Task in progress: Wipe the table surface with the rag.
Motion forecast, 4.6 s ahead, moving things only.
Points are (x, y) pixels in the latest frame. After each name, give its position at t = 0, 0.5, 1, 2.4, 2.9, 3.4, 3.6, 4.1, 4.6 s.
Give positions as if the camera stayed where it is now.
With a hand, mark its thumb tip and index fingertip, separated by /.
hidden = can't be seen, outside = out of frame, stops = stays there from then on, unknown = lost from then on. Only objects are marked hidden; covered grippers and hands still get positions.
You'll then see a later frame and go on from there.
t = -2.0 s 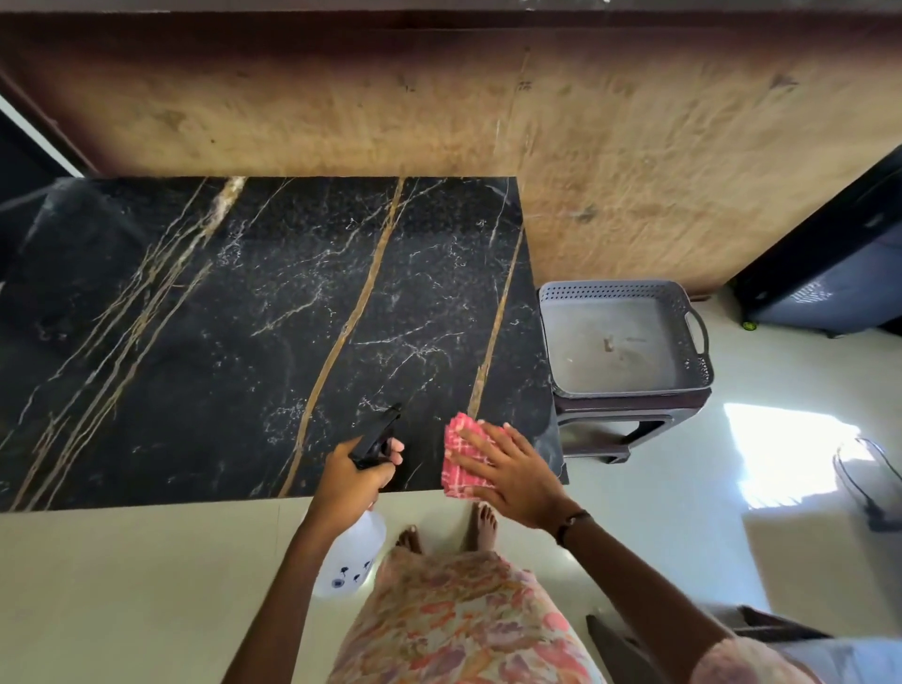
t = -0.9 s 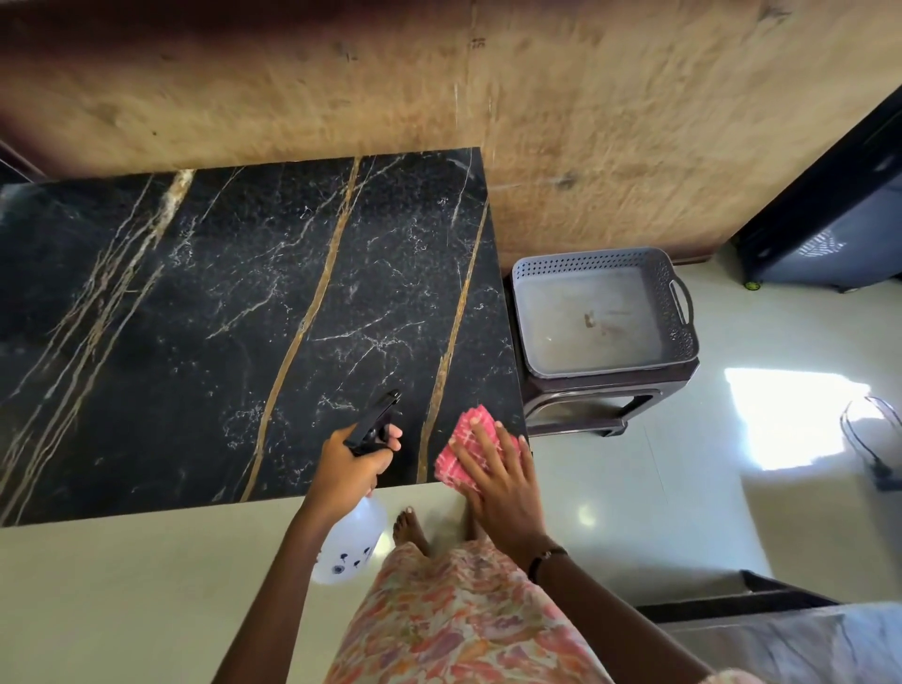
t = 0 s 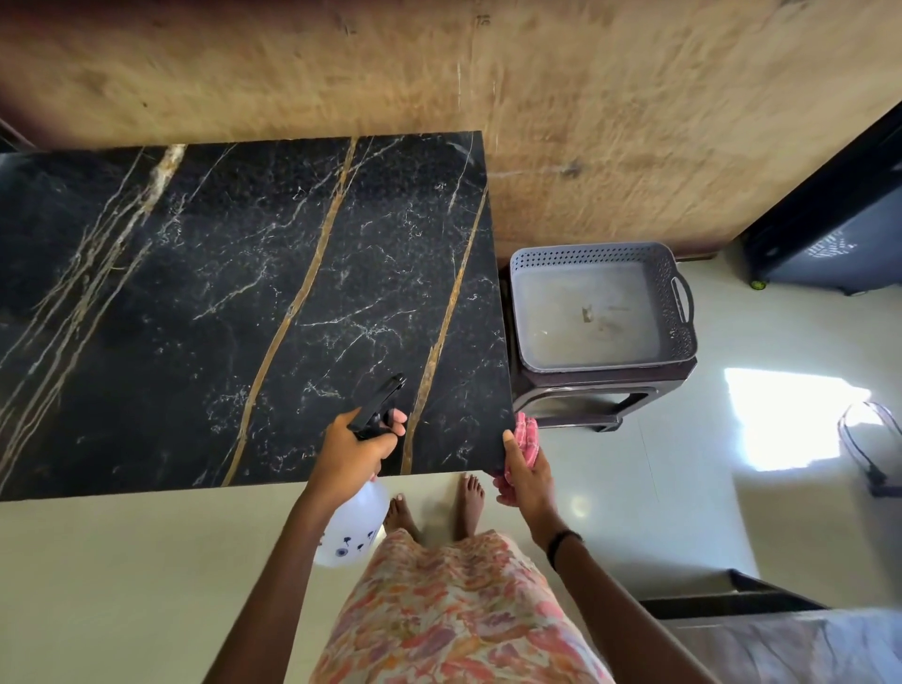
white spray bottle with black trigger: (358, 508) (384, 501) (384, 422) (335, 225) (339, 234) (338, 231) (333, 233) (225, 257) outside
pink checked rag: (520, 454) (498, 430) (454, 297) (463, 128) (459, 126) (386, 130) (344, 135) (318, 138) (69, 161)
left hand: (394, 429)/(404, 423) (411, 429)/(429, 417) (407, 361)/(425, 343) (358, 192)/(371, 172) (357, 201)/(368, 182) (348, 195)/(358, 176) (342, 197)/(350, 175) (232, 213)/(239, 194) (15, 239)/(20, 223)
right hand: (508, 430)/(503, 439) (484, 468)/(489, 425) (449, 332)/(448, 292) (452, 148)/(463, 125) (449, 134)/(467, 124) (383, 139)/(390, 120) (344, 157)/(341, 132) (315, 158)/(324, 142) (71, 185)/(64, 160)

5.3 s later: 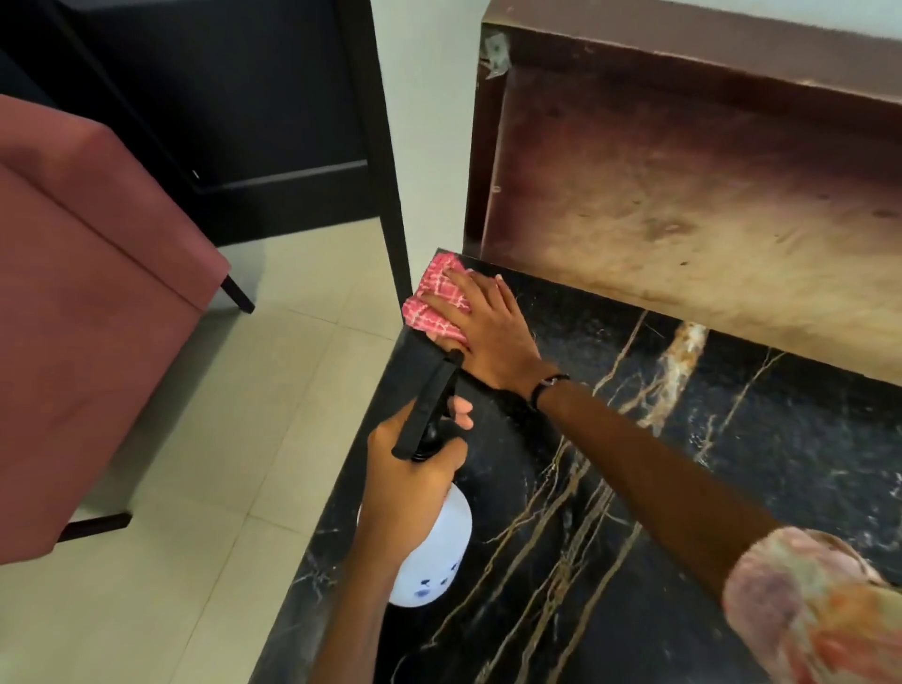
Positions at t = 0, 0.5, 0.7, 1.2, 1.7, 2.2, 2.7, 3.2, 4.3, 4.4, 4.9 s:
white spray bottle with black trigger: (438, 533) (432, 527) (433, 530) (428, 535) (410, 594) outside outside outside outside outside outside
pink checked rag: (440, 298) (414, 258) (425, 279) (420, 251) (355, 432) (384, 410) (454, 574) outside outside outside outside
left hand: (454, 440)/(468, 433) (446, 430)/(460, 408) (452, 433)/(464, 418) (440, 440)/(457, 413) (437, 485)/(446, 491) outside outside outside outside outside outside
right hand: (438, 330)/(431, 289) (410, 267)/(424, 241) (424, 312)/(419, 275) (418, 276)/(428, 244) (413, 450)/(387, 399) (385, 455)/(376, 405) (451, 630)/(453, 558) outside outside outside outside

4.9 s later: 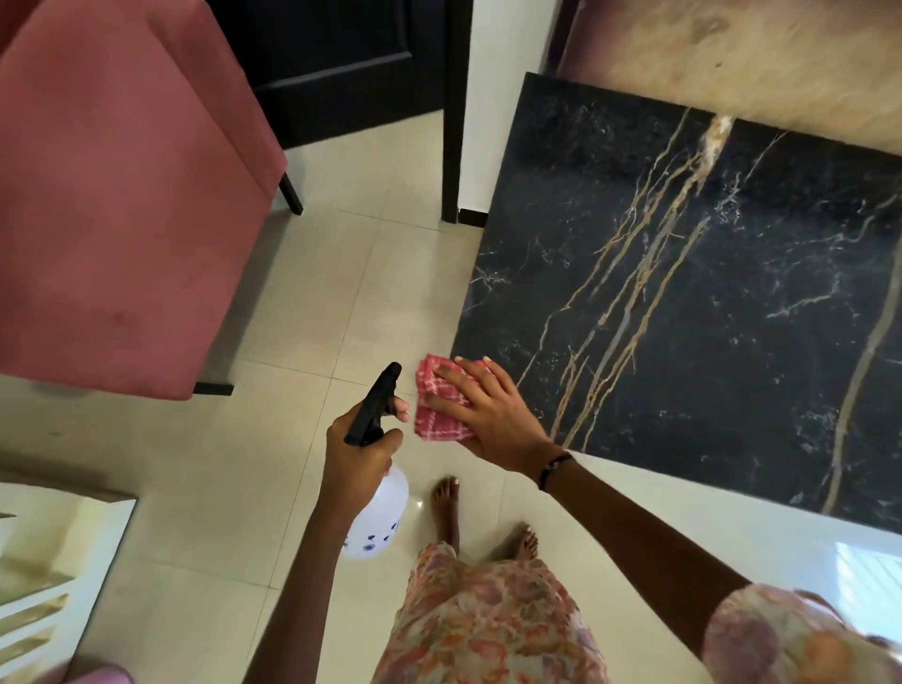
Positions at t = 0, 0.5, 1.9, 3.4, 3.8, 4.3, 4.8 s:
white spray bottle with black trigger: (381, 499) (492, 503) (746, 443) (713, 343) (725, 422) (653, 496) (502, 417)
pink checked rag: (443, 399) (558, 432) (606, 330) (750, 274) (832, 387) (710, 434) (519, 339)
left hand: (388, 438)/(405, 408) (505, 437)/(529, 420) (747, 384)/(776, 389) (711, 292)/(744, 282) (722, 357)/(752, 351) (654, 420)/(681, 416) (510, 356)/(525, 329)
right hand: (453, 433)/(431, 395) (584, 471)/(563, 429) (669, 382)/(656, 351) (787, 291)/(777, 261) (832, 402)/(844, 376) (760, 481)/(738, 431) (542, 388)/(531, 339)

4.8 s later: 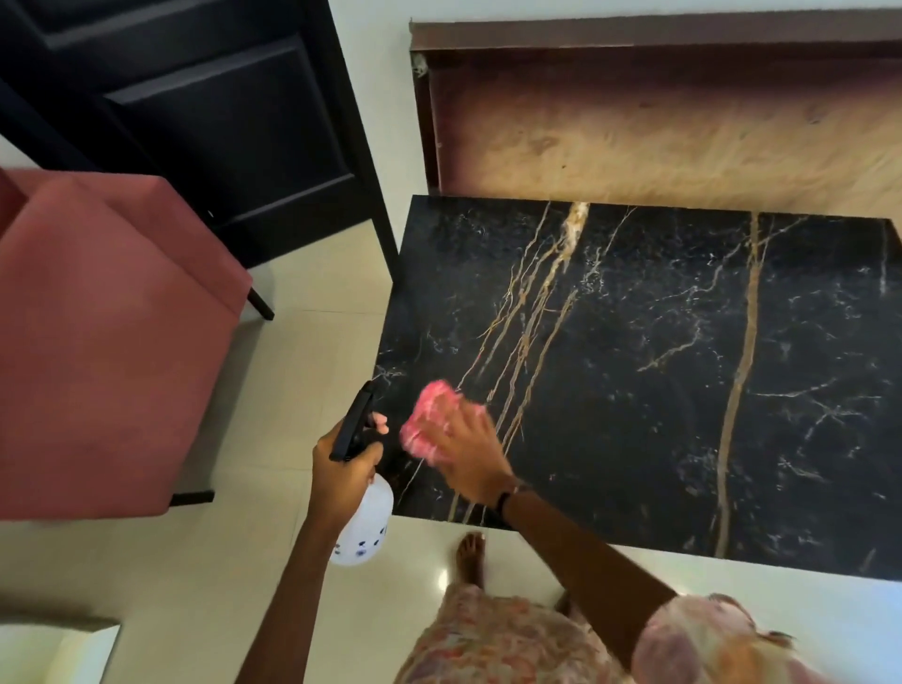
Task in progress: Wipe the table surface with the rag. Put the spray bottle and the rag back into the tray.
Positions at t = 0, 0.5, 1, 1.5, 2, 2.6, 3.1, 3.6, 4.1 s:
white spray bottle with black trigger: (366, 509) (399, 456) (410, 442) (408, 444) (566, 418) outside outside outside outside
pink checked rag: (430, 420) (513, 433) (468, 461) (463, 462) (451, 456) (451, 456) hidden hidden hidden
left hand: (372, 451)/(383, 426) (401, 416)/(406, 388) (404, 417)/(400, 395) (419, 415)/(399, 387) (618, 372)/(585, 341) outside outside outside outside
right hand: (438, 468)/(423, 423) (481, 456)/(504, 415) (465, 498)/(466, 431) (466, 485)/(478, 431) (569, 434)/(573, 378) outside outside outside outside

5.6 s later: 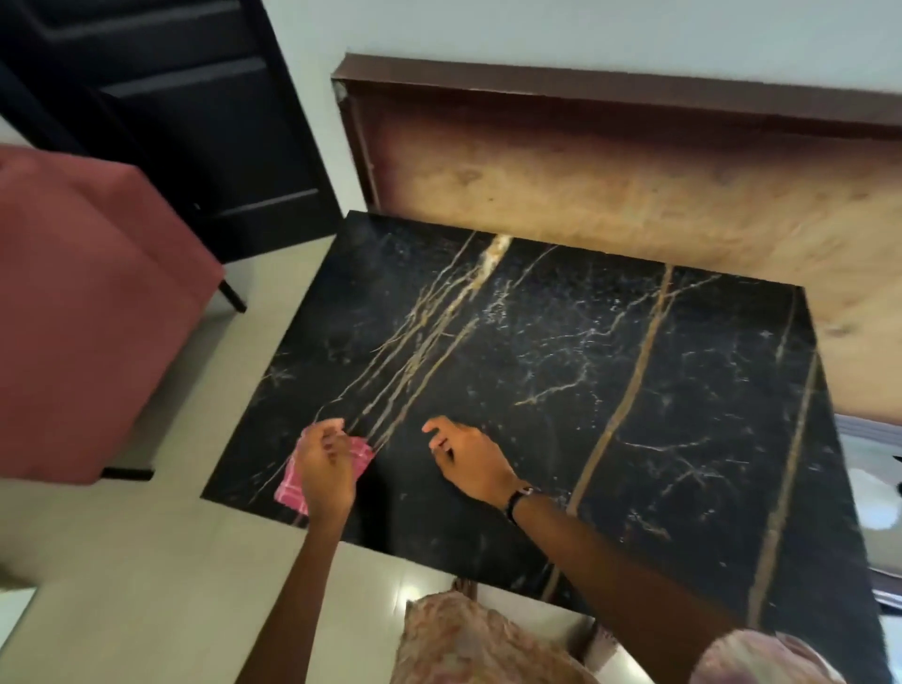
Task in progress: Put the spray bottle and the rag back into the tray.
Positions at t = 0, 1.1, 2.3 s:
pink checked rag: (318, 472) (391, 449) outside
left hand: (342, 438)/(344, 430) (382, 424)/(386, 425) outside/(893, 478)
right hand: (441, 445)/(426, 428) (396, 438)/(412, 422) outside

